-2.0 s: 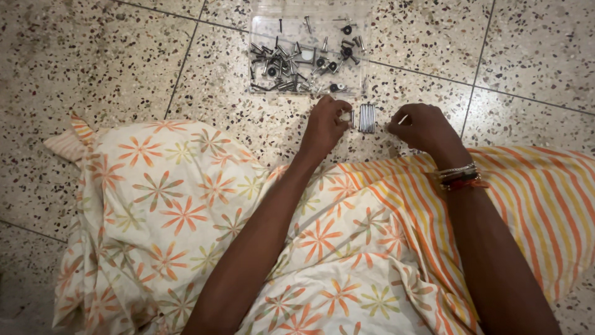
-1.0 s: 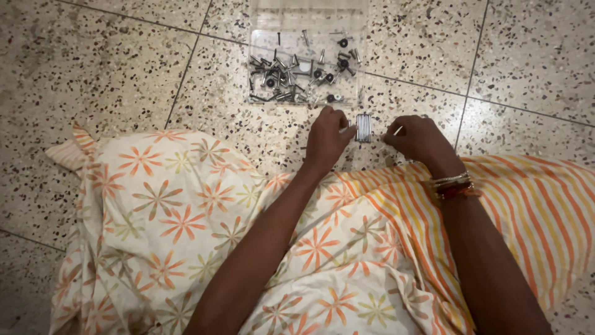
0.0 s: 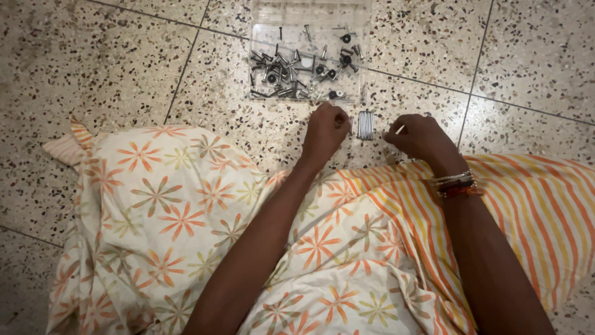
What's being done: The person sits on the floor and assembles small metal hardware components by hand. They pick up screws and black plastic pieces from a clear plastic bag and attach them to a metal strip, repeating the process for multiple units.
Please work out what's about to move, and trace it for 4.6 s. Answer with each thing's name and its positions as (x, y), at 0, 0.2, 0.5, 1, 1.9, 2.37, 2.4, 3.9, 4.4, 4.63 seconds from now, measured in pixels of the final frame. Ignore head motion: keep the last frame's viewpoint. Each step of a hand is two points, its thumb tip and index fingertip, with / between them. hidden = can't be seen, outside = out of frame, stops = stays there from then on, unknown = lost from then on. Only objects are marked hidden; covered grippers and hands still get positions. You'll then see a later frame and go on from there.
short silver screw: hidden hidden hidden (299, 93) (338, 118) (341, 125) (341, 125) (348, 122) stops
left hand: (348, 122)/(344, 121) (346, 123)/(342, 121) (345, 123)/(342, 120) (304, 93)/(303, 91) (339, 118)/(335, 124) (342, 124)/(335, 125) (342, 125)/(334, 126) (337, 90)/(331, 92) (341, 124)/(340, 121) (334, 120)/(338, 121)

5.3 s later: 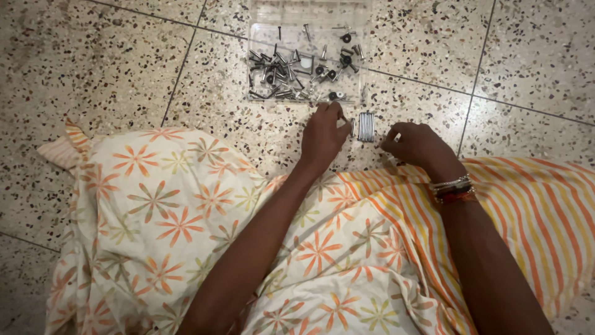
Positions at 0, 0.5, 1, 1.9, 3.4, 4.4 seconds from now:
left hand: (349, 125)/(339, 116) (348, 128)/(342, 117) (346, 128)/(345, 122) (347, 126)/(342, 123) (311, 61)/(308, 61) (346, 124)/(338, 117)

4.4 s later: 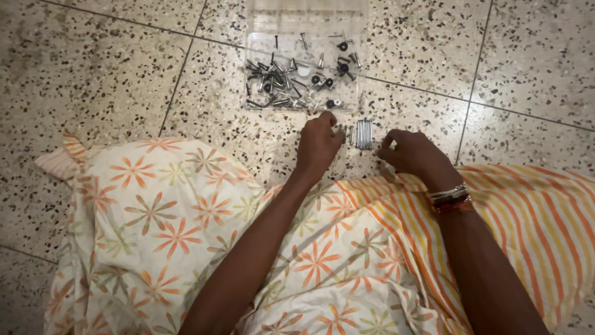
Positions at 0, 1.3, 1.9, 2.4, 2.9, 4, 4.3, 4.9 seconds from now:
right hand: (380, 153)/(387, 152) (350, 156)/(345, 133) (354, 156)/(342, 133) (347, 147)/(342, 134) (346, 142)/(342, 132) (344, 140)/(347, 124) (345, 141)/(347, 127) (345, 142)/(346, 129)

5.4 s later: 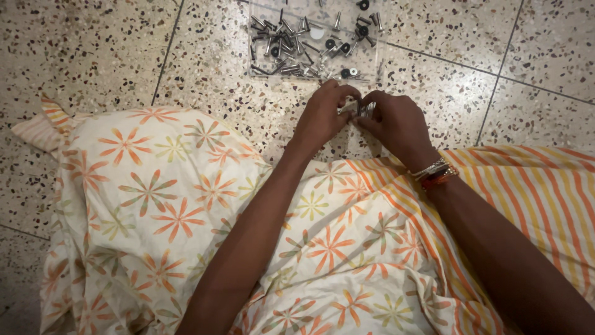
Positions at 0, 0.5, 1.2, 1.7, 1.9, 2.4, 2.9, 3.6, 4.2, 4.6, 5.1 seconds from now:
black screw: hidden hidden hidden (338, 58) (345, 97) (344, 112) (352, 112) (356, 109) (360, 108) stops
left hand: (351, 113)/(356, 96) (350, 113)/(355, 95) (303, 56)/(307, 40) (327, 63)/(341, 61) (338, 111)/(351, 106) (351, 117)/(338, 109) (348, 116)/(345, 107) (350, 118)/(350, 103) (352, 119)/(355, 100) (357, 119)/(359, 101) (359, 120)/(360, 100)
right hand: (356, 122)/(365, 107) (357, 124)/(366, 105) (416, 136)/(421, 131) (422, 132)/(427, 130) (421, 132)/(424, 131) (417, 136)/(420, 135) (411, 138)/(416, 136) (387, 127)/(385, 112) (370, 132)/(367, 111) (369, 133)/(368, 109) (367, 135)/(367, 110)

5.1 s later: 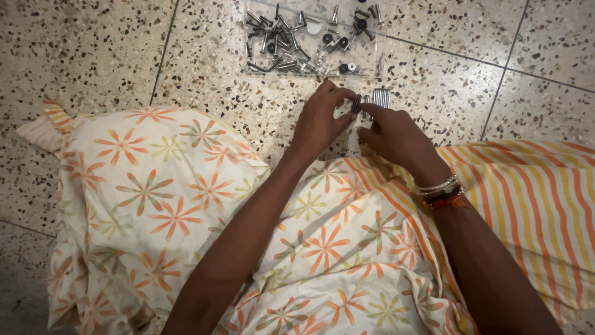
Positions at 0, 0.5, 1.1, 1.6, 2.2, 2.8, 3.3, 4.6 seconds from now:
black screw: hidden hidden hidden hidden hidden hidden (324, 57) (341, 106)
left hand: (352, 117)/(353, 96) (350, 117)/(355, 97) (352, 118)/(352, 99) (353, 118)/(353, 98) (345, 102)/(342, 97) (331, 63)/(331, 58) (331, 58)/(326, 60) (342, 111)/(334, 113)
right hand: (360, 133)/(361, 106) (362, 133)/(360, 106) (363, 131)/(362, 106) (365, 130)/(362, 106) (375, 122)/(377, 106) (384, 120)/(386, 109) (390, 119)/(393, 111) (364, 134)/(361, 114)

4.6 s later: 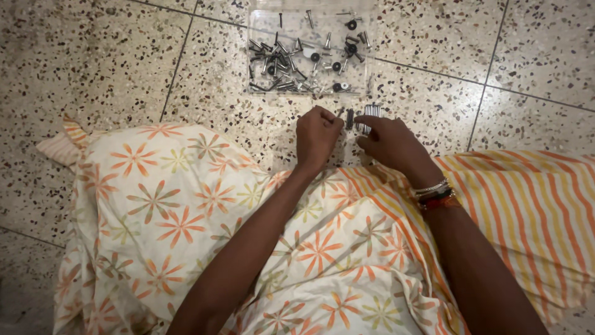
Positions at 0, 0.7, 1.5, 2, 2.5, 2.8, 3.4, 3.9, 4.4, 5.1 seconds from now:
left hand: (339, 119)/(333, 122) (333, 121)/(342, 107) (342, 124)/(343, 109) (342, 124)/(339, 112) (343, 124)/(340, 112) (342, 124)/(340, 112) (336, 114)/(334, 110) (323, 101)/(320, 101) (248, 85)/(251, 77) (257, 81)/(253, 78)

